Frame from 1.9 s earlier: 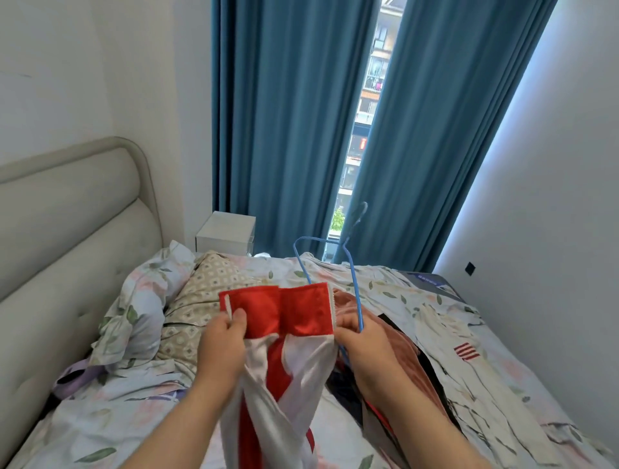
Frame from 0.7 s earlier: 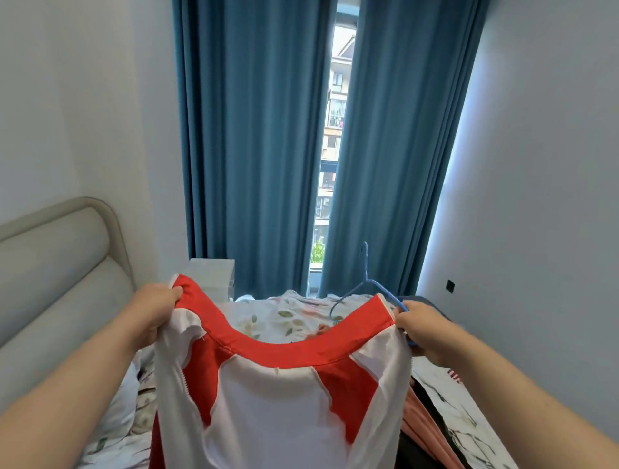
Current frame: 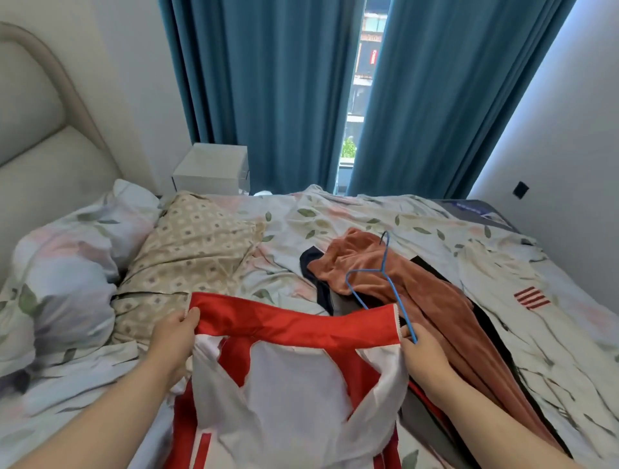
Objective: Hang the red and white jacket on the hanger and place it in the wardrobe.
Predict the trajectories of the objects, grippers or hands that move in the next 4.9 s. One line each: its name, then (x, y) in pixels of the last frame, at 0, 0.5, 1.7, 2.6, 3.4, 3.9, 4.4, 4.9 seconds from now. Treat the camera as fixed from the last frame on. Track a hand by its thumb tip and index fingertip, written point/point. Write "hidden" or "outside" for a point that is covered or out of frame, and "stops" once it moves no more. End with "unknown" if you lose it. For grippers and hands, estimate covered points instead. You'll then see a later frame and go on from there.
red and white jacket: (290, 396) (291, 392) (281, 411) (290, 416) (277, 423) (274, 400) (276, 381) (274, 403)
blue wire hanger: (381, 280) (361, 280) (305, 342) (290, 345) (275, 346) (272, 325) (269, 311) (269, 327)
left hand: (194, 307)/(200, 325) (233, 332)/(230, 344) (209, 328)/(218, 323) (276, 375)/(273, 349) (248, 355)/(239, 356) (240, 325)/(235, 324) (245, 316)/(240, 322) (245, 320)/(243, 329)
right hand: (402, 334)/(395, 337) (389, 316)/(381, 315) (375, 352)/(365, 359) (353, 359)/(352, 362) (314, 358)/(323, 367) (312, 329)/(320, 331) (311, 316)/(315, 319) (313, 325)/(316, 322)

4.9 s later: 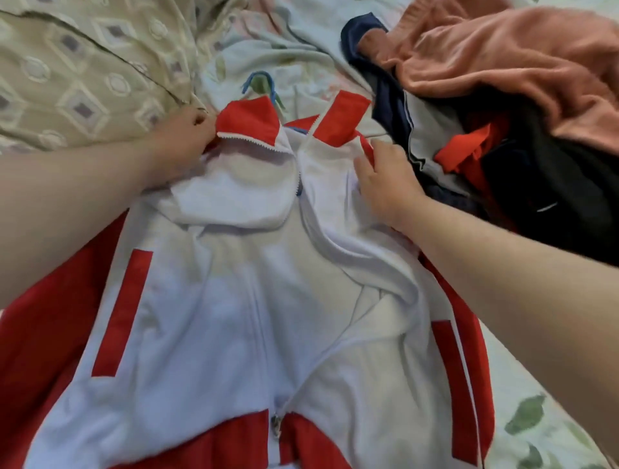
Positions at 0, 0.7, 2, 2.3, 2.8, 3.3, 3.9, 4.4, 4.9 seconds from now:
red and white jacket: (276, 285) (258, 325) (258, 322) (260, 330) (262, 383) (264, 386) (266, 362) (275, 332) (286, 291)
blue wire hanger: (271, 97) (200, 111) stops
left hand: (219, 127)/(215, 145) outside (254, 448)/(254, 463) outside outside outside (307, 445)/(240, 366) (290, 283)/(251, 216) (287, 306)/(247, 243)
right hand: (364, 156)/(367, 156) outside/(276, 422) (288, 442)/(297, 457) (287, 451)/(299, 451) (306, 385)/(320, 397) (292, 401)/(310, 410) (285, 277)/(301, 281) (307, 261)/(309, 270) (299, 195)/(310, 203)

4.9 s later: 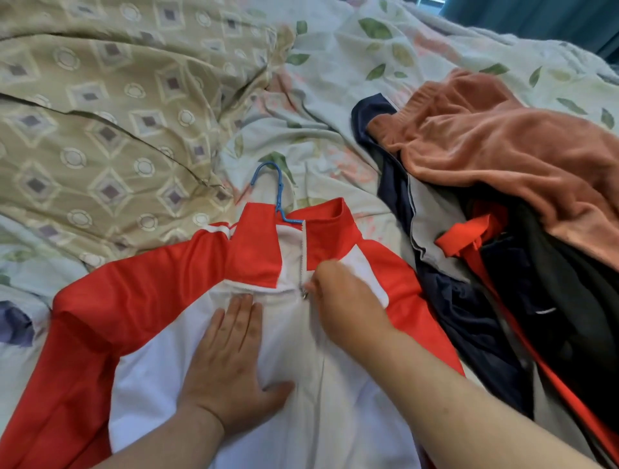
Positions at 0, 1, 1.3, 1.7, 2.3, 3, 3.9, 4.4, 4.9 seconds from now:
red and white jacket: (285, 377) (275, 352) (282, 373) outside hidden hidden hidden hidden hidden
blue wire hanger: (280, 208) (277, 207) (280, 222) hidden hidden hidden hidden hidden hidden
left hand: (285, 389)/(251, 315) (288, 392)/(255, 312) (288, 390)/(255, 321) (245, 428)/(249, 386) unknown
right hand: (305, 281)/(315, 290) (291, 234)/(303, 239) (309, 233)/(323, 256) (363, 254)/(391, 313) unknown

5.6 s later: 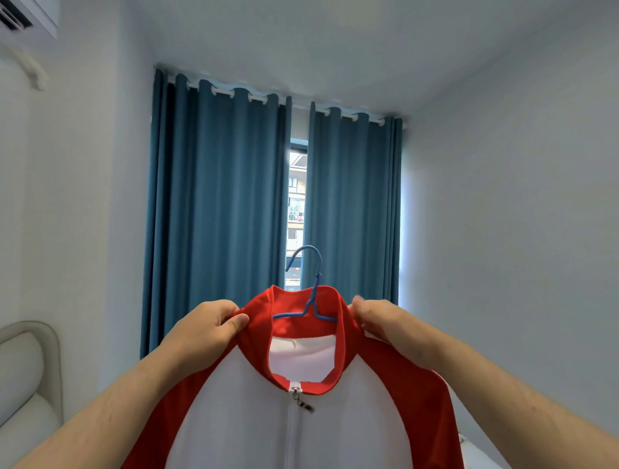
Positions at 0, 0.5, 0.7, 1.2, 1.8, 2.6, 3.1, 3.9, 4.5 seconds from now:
red and white jacket: (290, 416) (302, 412) (302, 410) (277, 432) outside outside hidden hidden hidden
blue wire hanger: (313, 302) (321, 300) (316, 302) (289, 300) (325, 312) outside hidden hidden hidden
left hand: (245, 314)/(234, 332) (260, 326)/(258, 334) (256, 313)/(240, 334) (231, 326)/(189, 347) (270, 362)/(252, 403) unknown
right hand: (344, 299)/(334, 330) (362, 312)/(368, 338) (363, 310)/(352, 325) (319, 321)/(343, 340) (349, 333)/(375, 346) outside unknown

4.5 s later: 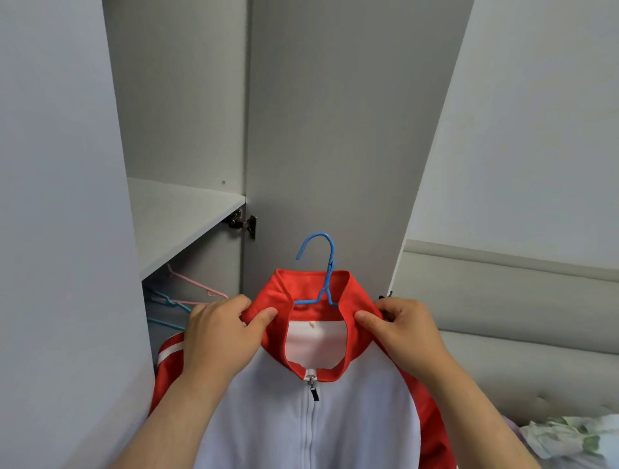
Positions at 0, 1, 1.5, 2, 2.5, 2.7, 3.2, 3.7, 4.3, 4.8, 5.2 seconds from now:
red and white jacket: (309, 406) (248, 346) (234, 351) (237, 390) (207, 371) (210, 366) (213, 359) (219, 363) (229, 398) (231, 403) (218, 404)
blue wire hanger: (326, 287) (226, 280) (233, 294) (220, 312) (186, 313) (192, 318) (202, 319) (205, 334) (213, 352) (209, 351) (197, 350)
purple hanger with denim garment: hidden hidden (99, 304) (99, 304) (99, 304) (91, 301) (83, 285) (131, 278) (159, 309) (157, 315) (157, 315)
left hand: (272, 310)/(243, 331) (203, 294)/(181, 316) (215, 314)/(185, 326) (195, 321)/(171, 347) (138, 323)/(121, 319) (113, 310)/(75, 315) (110, 303)/(102, 297) (146, 289)/(159, 293) (158, 331)/(177, 334) (139, 357)/(145, 361) (157, 358)/(166, 365)
right hand: (358, 312)/(380, 330) (253, 290)/(262, 295) (250, 323)/(253, 317) (260, 319)/(272, 330) (236, 323)/(249, 332) (231, 327)/(240, 338) (236, 329)/(242, 337) (242, 342)/(249, 348) (248, 358)/(254, 364) (243, 358)/(249, 366) (234, 375)/(238, 384)

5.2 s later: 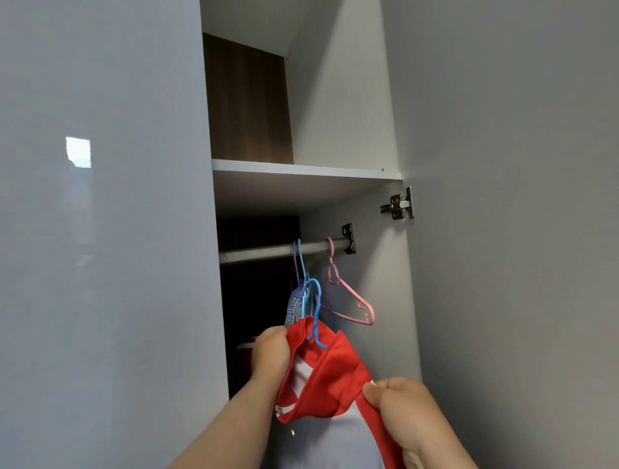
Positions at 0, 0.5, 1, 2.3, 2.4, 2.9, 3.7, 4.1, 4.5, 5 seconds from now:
red and white jacket: (329, 425) (351, 433) (343, 412) (308, 320) (305, 317) (306, 330) (306, 349) (310, 351) (316, 359) (315, 426)
blue wire hanger: (315, 327) (336, 335) (327, 318) (304, 251) (297, 250) (286, 270) (293, 271) (292, 265) stops
purple hanger with denim garment: (296, 285) (302, 292) (302, 288) hidden hidden (301, 261) stops
left hand: (286, 329)/(292, 342) (304, 334)/(313, 340) (310, 322)/(318, 326) (279, 245)/(264, 248) (276, 247)/(263, 248) (276, 248)/(265, 247) (276, 247)/(263, 247) (274, 248)/(262, 247) (294, 264)/(277, 258) (290, 386)/(289, 332)
right hand: (362, 395)/(367, 417) (398, 398)/(408, 414) (380, 369)/(389, 389) (339, 287)/(347, 303) (335, 283)/(337, 293) (326, 302)/(328, 306) (331, 311)/(338, 328) (333, 314)/(336, 322) (348, 319)/(349, 311) (334, 372)/(337, 331)

